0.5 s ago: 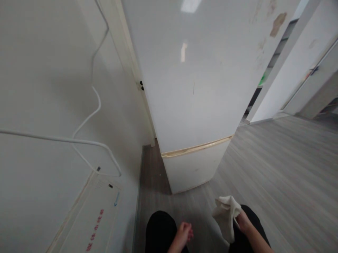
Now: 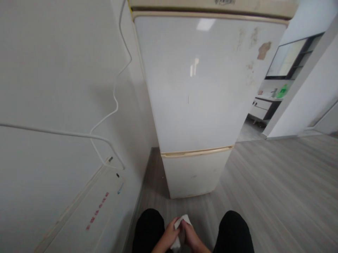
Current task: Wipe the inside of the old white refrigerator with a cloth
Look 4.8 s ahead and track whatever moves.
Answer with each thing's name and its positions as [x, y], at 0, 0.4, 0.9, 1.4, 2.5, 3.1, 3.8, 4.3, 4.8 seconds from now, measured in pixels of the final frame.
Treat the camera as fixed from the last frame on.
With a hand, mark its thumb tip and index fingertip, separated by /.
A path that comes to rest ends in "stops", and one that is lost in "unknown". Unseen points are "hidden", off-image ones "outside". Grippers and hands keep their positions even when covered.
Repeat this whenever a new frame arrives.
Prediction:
white cleaning cloth: [181, 226] [204, 236] [220, 229] [222, 229] [220, 225] [224, 225] [227, 225] [228, 224] [226, 223]
left hand: [185, 227]/[183, 219] outside/[207, 239] [197, 245]/outside [193, 243]/[192, 242] [192, 252]/[191, 248] [198, 245]/[194, 247] [164, 159]/[160, 158] [167, 144]/[163, 142] [167, 148]/[162, 143]

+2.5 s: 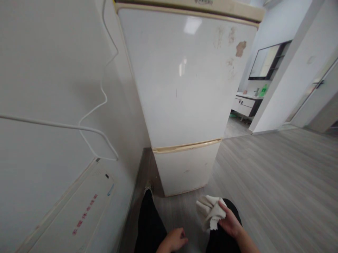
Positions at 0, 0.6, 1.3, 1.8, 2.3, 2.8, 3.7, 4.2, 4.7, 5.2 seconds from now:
white cleaning cloth: [210, 211] [214, 210] [217, 210] [217, 208] [216, 208] [214, 208] [216, 208] stops
left hand: [185, 242]/[185, 238] [191, 234]/[188, 237] [155, 154]/[151, 154] [157, 139]/[153, 138] [158, 143]/[152, 139] [159, 143]/[153, 139] [153, 145]/[151, 143] [154, 148]/[152, 146] [159, 150]/[153, 145] [158, 151]/[154, 146]
right hand: [217, 201]/[211, 202] [219, 202]/[214, 204] [226, 199]/[215, 201] stops

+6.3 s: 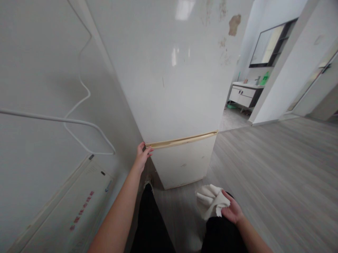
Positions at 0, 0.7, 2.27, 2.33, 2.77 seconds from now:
left hand: [151, 147]/[145, 142] [150, 138]/[143, 139] [141, 120]/[140, 124] [141, 121]/[140, 125] [145, 132]/[144, 135]

